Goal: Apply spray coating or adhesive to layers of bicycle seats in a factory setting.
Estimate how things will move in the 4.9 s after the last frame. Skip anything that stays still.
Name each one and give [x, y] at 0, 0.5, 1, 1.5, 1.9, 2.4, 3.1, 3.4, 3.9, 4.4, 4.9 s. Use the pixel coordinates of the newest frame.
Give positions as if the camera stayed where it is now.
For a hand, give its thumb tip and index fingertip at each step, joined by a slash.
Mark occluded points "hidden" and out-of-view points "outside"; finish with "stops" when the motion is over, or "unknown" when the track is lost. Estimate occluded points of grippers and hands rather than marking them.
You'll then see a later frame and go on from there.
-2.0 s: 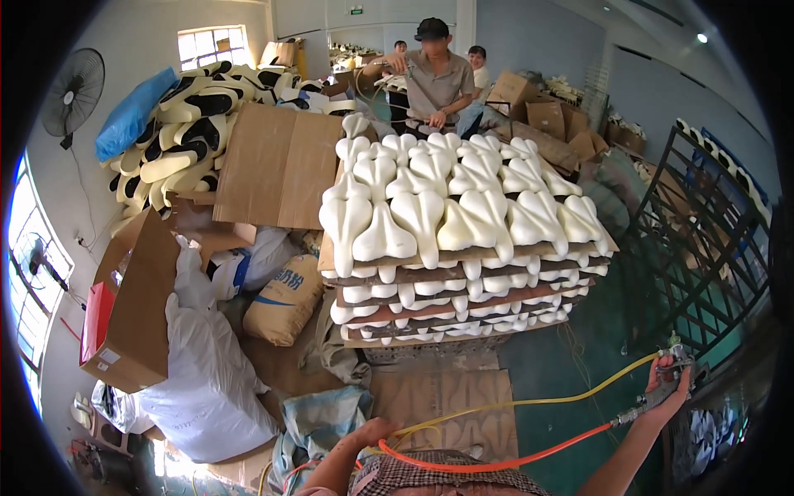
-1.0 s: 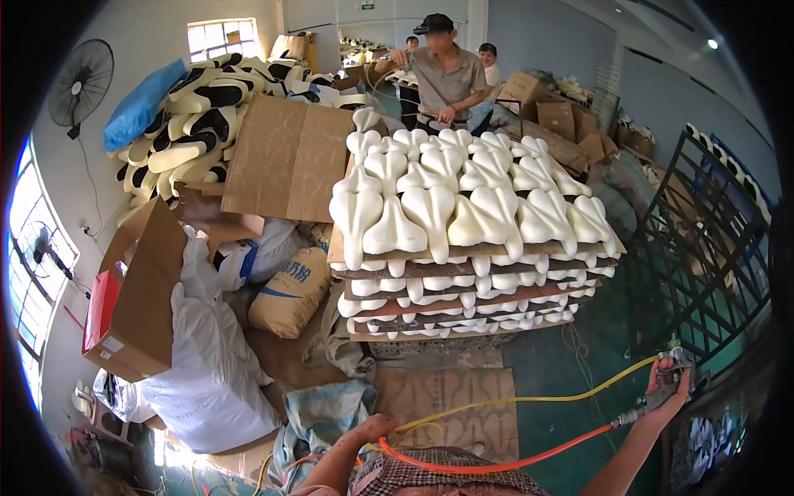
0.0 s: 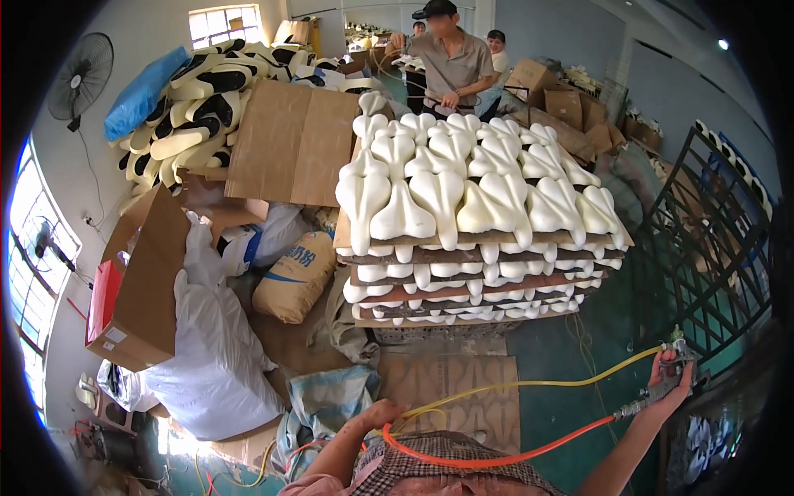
metal spray gun: [669, 372] [671, 374] [709, 355] [745, 349] [749, 341] [732, 261] [705, 257] [708, 268] [712, 291] [713, 323] [703, 321]
yellow and orange hoses: [502, 424] [501, 430] [550, 411] [617, 365] [658, 363] [672, 285] [656, 283] [661, 291] [685, 301] [689, 323] [679, 330]
light brown board of foam bicycle seats: [471, 179] [471, 179] [471, 179] [471, 179] [471, 179] [493, 195] [510, 189] [532, 171] [608, 148] [660, 155] [687, 148]
left hand: [407, 405]/[396, 419] [407, 407]/[394, 421] [437, 399]/[428, 404] [512, 309]/[514, 312] [459, 251]/[464, 254] [462, 238]/[458, 240] [486, 243]/[491, 245] [523, 236]/[527, 233] [625, 194]/[625, 195] [689, 191]/[690, 194] [709, 257]/[707, 254]
right hand: [689, 361]/[679, 349] [691, 363]/[681, 351] [726, 344]/[719, 332] [756, 344]/[751, 333] [760, 335]/[758, 321] [740, 260]/[735, 249] [713, 251]/[707, 247] [715, 262]/[709, 258] [718, 286]/[714, 282] [720, 322]/[716, 318] [709, 316]/[703, 314]

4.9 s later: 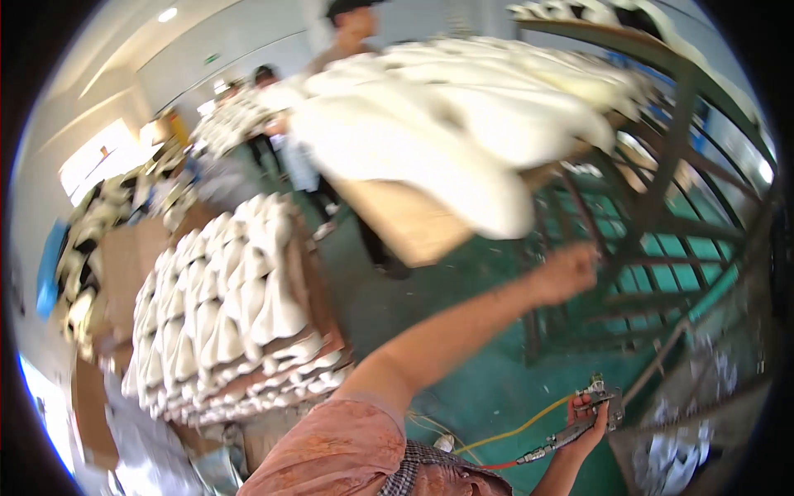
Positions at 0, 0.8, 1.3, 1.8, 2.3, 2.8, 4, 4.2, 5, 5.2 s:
metal spray gun: [589, 413] [195, 414] [146, 368] [119, 362] [123, 458] [137, 463] [77, 428] [50, 385] [69, 347] [69, 348]
yellow and orange hoses: [502, 449] [233, 487] [175, 456] [151, 410] [168, 442] [173, 443] [148, 464] [117, 447] [108, 439] [108, 440]
dark brown board of foam bicycle seats: [233, 122] [233, 122] [233, 122] [233, 122] [233, 122] [231, 215] [209, 294] stops
left hand: [591, 280]/[590, 265] [228, 495]/outside [168, 485]/[175, 493] [114, 314]/[121, 307] [174, 258]/[186, 259] [168, 280]/[173, 279] [183, 469]/[201, 487] [162, 481]/[173, 491] [133, 445]/[141, 455] [134, 449]/[143, 458]
right hand: [608, 401]/[596, 392] [197, 415]/[186, 402] [143, 370]/[149, 371] [115, 375]/[120, 351] [114, 467]/[122, 446] [129, 468]/[142, 452] [70, 431]/[69, 404] unknown

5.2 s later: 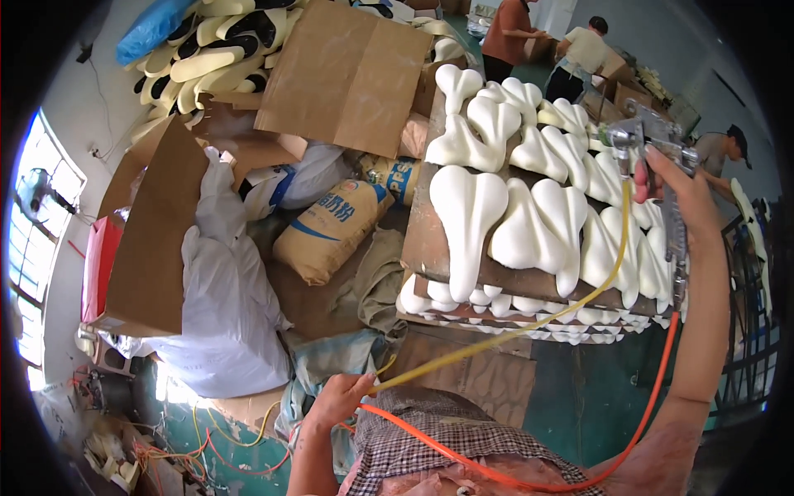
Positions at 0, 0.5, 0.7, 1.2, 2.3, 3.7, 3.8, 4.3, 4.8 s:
metal spray gun: [653, 149] [698, 263] [702, 307] [718, 377] [716, 207] [735, 329] [734, 334] [745, 381] [739, 382]
yellow and orange hoses: [521, 403] [550, 465] outside outside [647, 387] [642, 455] [636, 468] outside [637, 495]
left hand: [371, 378]/[369, 393] [367, 444]/[363, 452] [358, 462]/[352, 467] [369, 485]/[364, 485] [494, 399]/[482, 410] [505, 451]/[491, 458] [502, 463]/[488, 469] [507, 488]/[491, 492] [516, 480]/[500, 486]
right hand: [651, 150]/[643, 168] [693, 279]/[681, 290] [697, 329]/[684, 336] [710, 399]/[695, 399] [718, 222]/[710, 233] [735, 347]/[727, 339] [738, 350]/[729, 345] [744, 395]/[734, 392] [740, 393]/[734, 389]

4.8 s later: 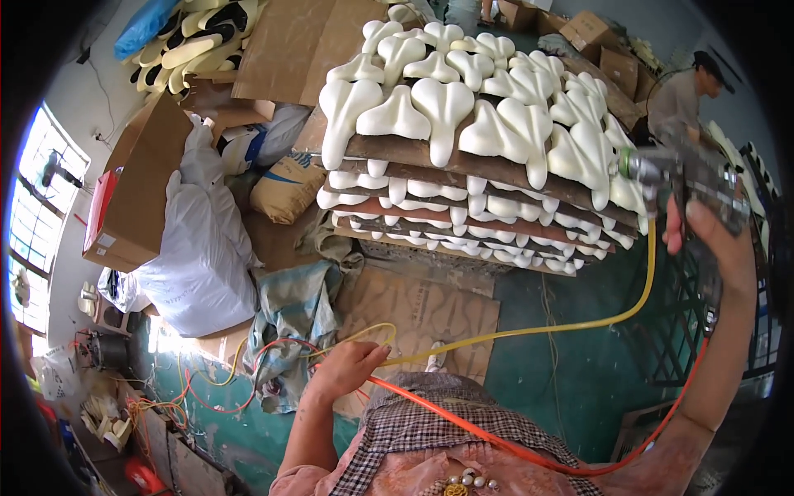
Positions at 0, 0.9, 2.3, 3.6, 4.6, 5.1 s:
metal spray gun: [682, 176] [669, 84] [720, 190] [699, 119] [726, 213] [714, 139]
yellow and orange hoses: [546, 397] [605, 279] [647, 358] [678, 265] [680, 322] [680, 269]
left hand: [387, 349]/[378, 362] [453, 333]/[446, 313] [512, 384]/[492, 367] [578, 314]/[554, 305] [570, 351]/[545, 342] [580, 315]/[557, 310]
right hand: [694, 191]/[682, 199] [673, 86]/[671, 106] [725, 208]/[715, 212] [702, 126]/[699, 139] [731, 224]/[723, 206] [716, 147]/[713, 160]

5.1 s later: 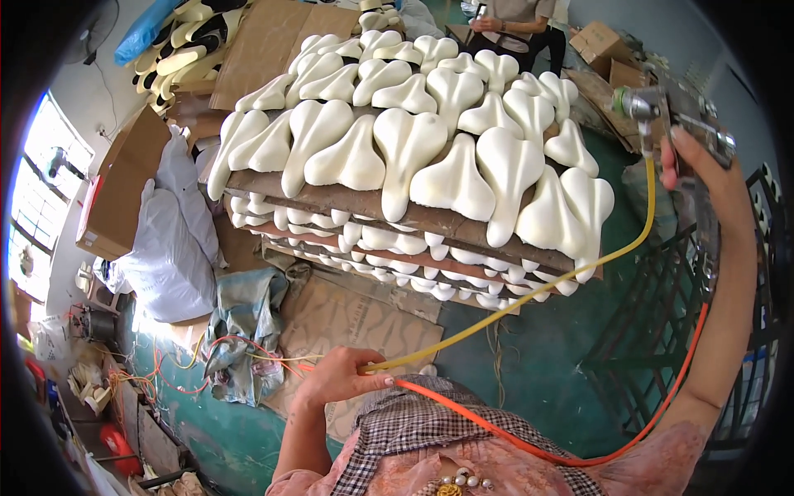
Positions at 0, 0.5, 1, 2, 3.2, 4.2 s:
metal spray gun: [672, 118] [689, 151] [715, 314] [725, 192] [739, 325] [735, 243]
yellow and orange hoses: [546, 372] [546, 410] [520, 489] [608, 377] [574, 478] [636, 369]
left hand: [392, 383]/[381, 368] [400, 386]/[388, 367] [381, 424]/[375, 402] [459, 386]/[439, 367] [432, 419]/[417, 397] [495, 364]/[475, 349]
right hand: [675, 135]/[674, 165] [694, 167]/[685, 192] [717, 340]/[705, 328] [730, 202]/[722, 223] [732, 345]/[724, 336] [738, 246]/[732, 255]

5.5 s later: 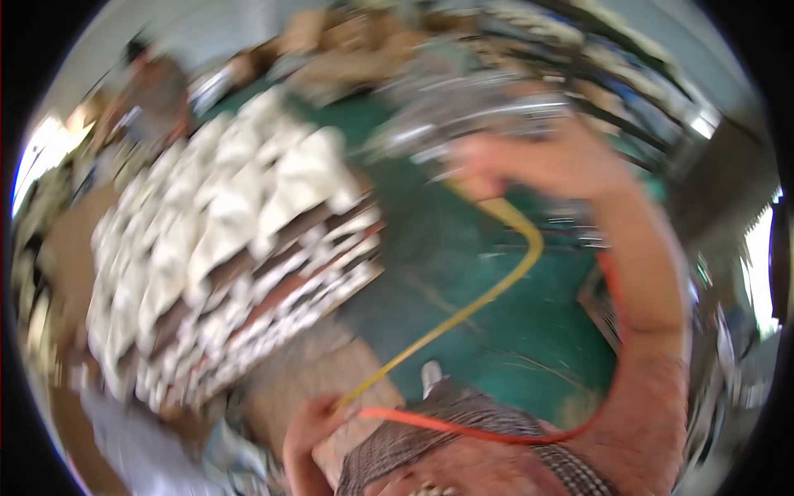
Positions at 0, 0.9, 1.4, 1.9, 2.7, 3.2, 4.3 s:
metal spray gun: [484, 118] [513, 109] [505, 109] [436, 99] [349, 129] [288, 145] [258, 167]
yellow and orange hoses: [484, 366] [499, 333] [483, 354] [397, 287] [303, 262] [263, 279] [248, 303]
left hand: [355, 410]/[350, 405] [385, 388]/[374, 383] [372, 399]/[362, 394] [331, 359]/[323, 359] [276, 318]/[280, 326] [243, 331]/[247, 340] [236, 344]/[240, 347]
right hand: [468, 162]/[473, 164] [523, 121]/[518, 124] [515, 136]/[508, 129] [447, 99]/[438, 115] [357, 121]/[350, 147] [291, 137]/[292, 159] [260, 166]/[263, 176]

